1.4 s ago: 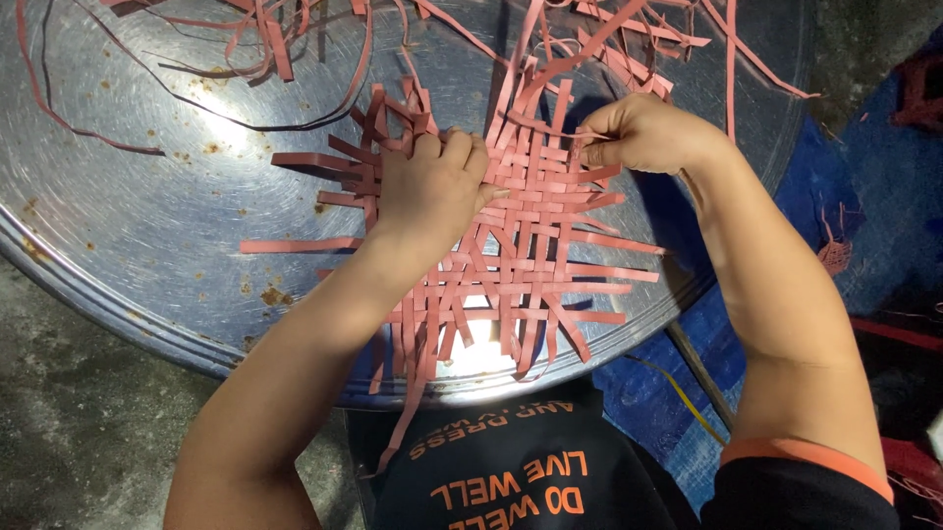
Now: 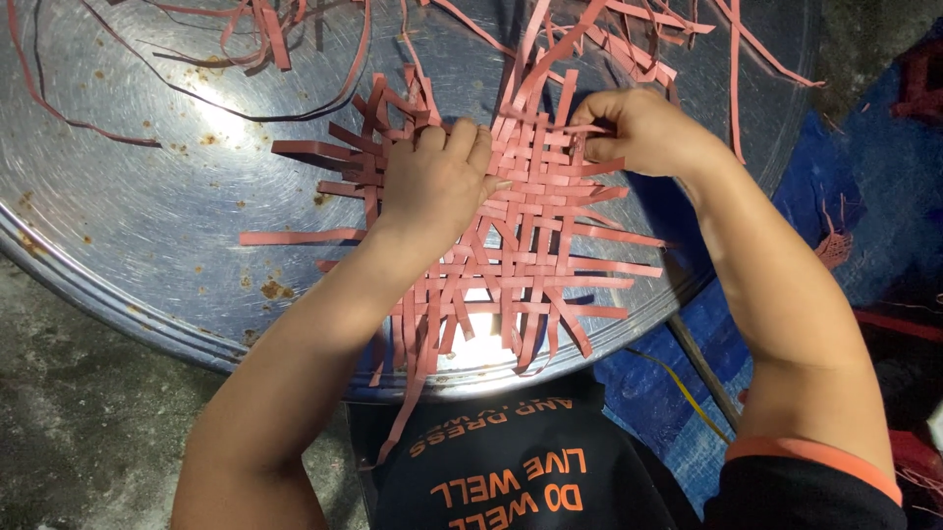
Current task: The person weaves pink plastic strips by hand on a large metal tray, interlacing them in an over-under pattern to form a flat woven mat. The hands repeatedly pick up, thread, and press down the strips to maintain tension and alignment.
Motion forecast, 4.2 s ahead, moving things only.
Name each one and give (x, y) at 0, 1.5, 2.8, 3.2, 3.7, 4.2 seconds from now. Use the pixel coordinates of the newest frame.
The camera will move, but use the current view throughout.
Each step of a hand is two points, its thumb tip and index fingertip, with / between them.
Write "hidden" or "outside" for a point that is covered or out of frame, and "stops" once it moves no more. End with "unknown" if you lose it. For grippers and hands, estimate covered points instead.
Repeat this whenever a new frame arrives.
long pink plastic strip: (563, 44) (563, 44) (563, 52) (552, 54) (535, 54) (537, 51)
left hand: (504, 186)/(474, 133) (502, 180)/(476, 134) (503, 161)/(486, 142) (494, 175)/(482, 156) (503, 178)/(475, 173) (500, 177)/(489, 148)
right hand: (587, 147)/(581, 138) (540, 169)/(555, 154) (549, 173)/(549, 154) stops

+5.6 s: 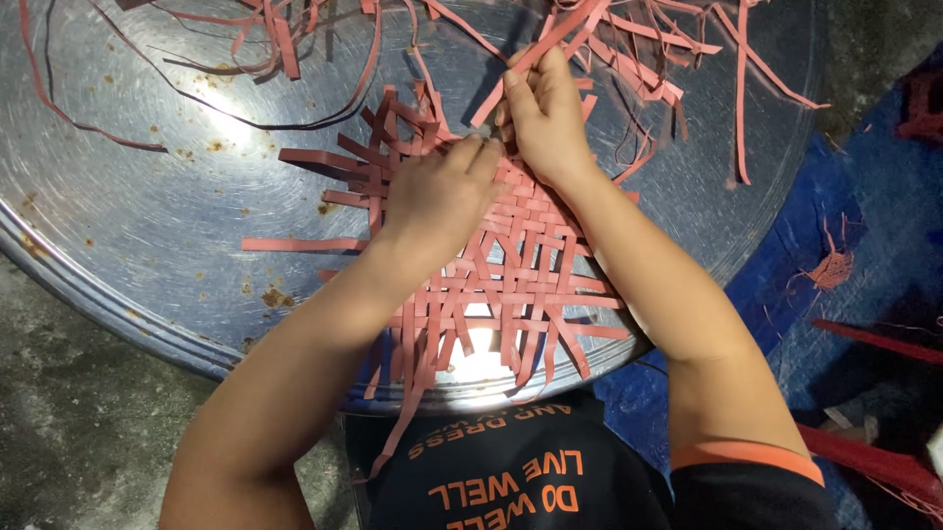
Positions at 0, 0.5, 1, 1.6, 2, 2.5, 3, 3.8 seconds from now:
long pink plastic strip: (532, 57) (528, 60) (506, 66) (511, 63) (499, 64) (499, 63) (499, 62) (487, 63)
left hand: (500, 180)/(491, 143) (434, 143)/(446, 128) (431, 146)/(439, 164) (438, 149)/(443, 162) (443, 147)/(445, 162) (444, 147)/(445, 163) (439, 148)/(445, 163) (448, 148)/(450, 153)
right hand: (511, 73)/(513, 68) (505, 81)/(510, 82) (494, 90)/(506, 78) (505, 85)/(512, 78) (494, 96)/(504, 92) (497, 96)/(506, 91) (493, 95)/(499, 86) (487, 118)/(499, 115)

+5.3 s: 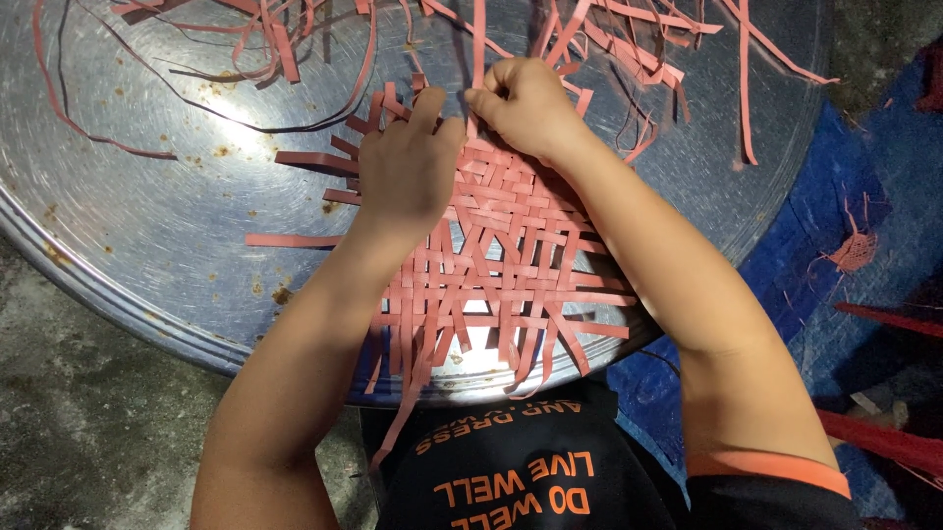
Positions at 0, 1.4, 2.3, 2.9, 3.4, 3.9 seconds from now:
left hand: (431, 144)/(433, 153) (462, 178)/(448, 146) (455, 175)/(444, 156) (463, 181)/(450, 150) (474, 184)/(457, 134) (462, 181)/(460, 145)
right hand: (470, 93)/(495, 114) (472, 93)/(485, 94) (470, 88)/(495, 86) (474, 106)/(514, 102) (475, 107)/(509, 112) (475, 133)/(507, 125)

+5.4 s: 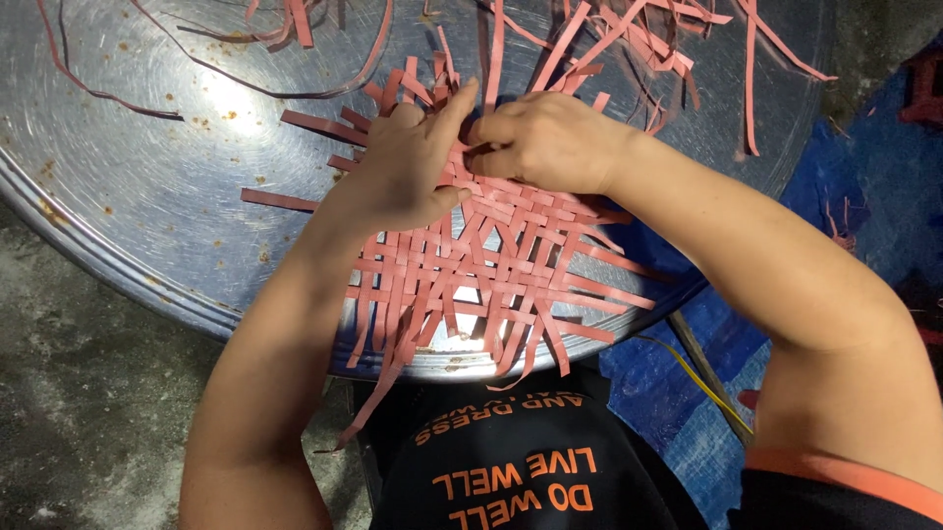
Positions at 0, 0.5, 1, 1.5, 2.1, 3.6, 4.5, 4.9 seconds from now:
long pink plastic strip: (497, 56) (476, 56) (473, 47) (489, 93) (510, 58) (508, 66) (496, 67) (489, 67)
left hand: (464, 195)/(470, 85) (462, 192)/(463, 85) (464, 193)/(462, 83) (464, 193)/(488, 155) (459, 191)/(468, 132) (465, 199)/(466, 88) (465, 201)/(465, 78) (462, 201)/(468, 79)
right hand: (488, 157)/(472, 161) (503, 154)/(481, 166) (498, 128)/(479, 121) (492, 84)/(480, 77) (511, 146)/(510, 155) (468, 175)/(479, 175) (483, 172)/(487, 156) (485, 169)/(489, 155)

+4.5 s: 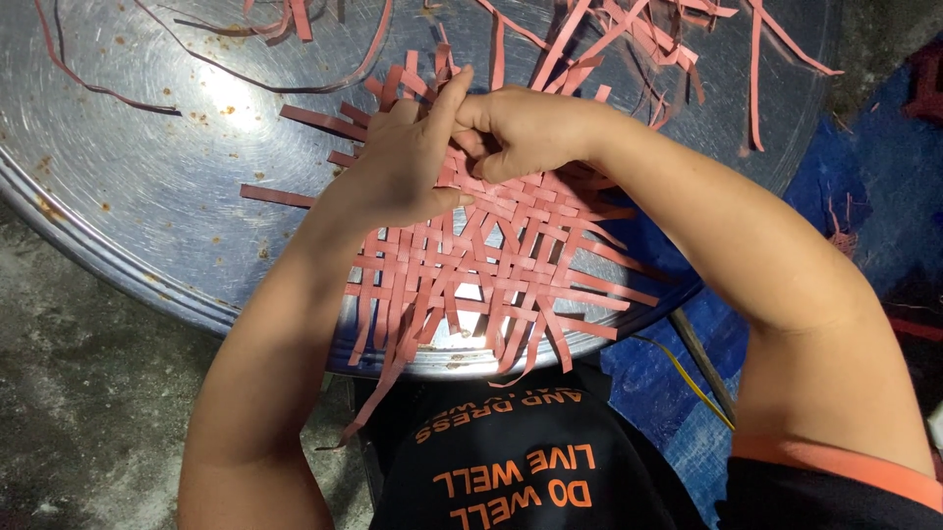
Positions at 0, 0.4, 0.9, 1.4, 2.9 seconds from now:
left hand: (467, 197)/(467, 73) (463, 198)/(470, 75) (463, 201)/(464, 76) (465, 200)/(461, 69) (467, 196)/(480, 133)
right hand: (485, 169)/(488, 152) (487, 166)/(490, 151) (481, 174)/(490, 156) (471, 180)/(490, 155) (497, 98)/(490, 91)

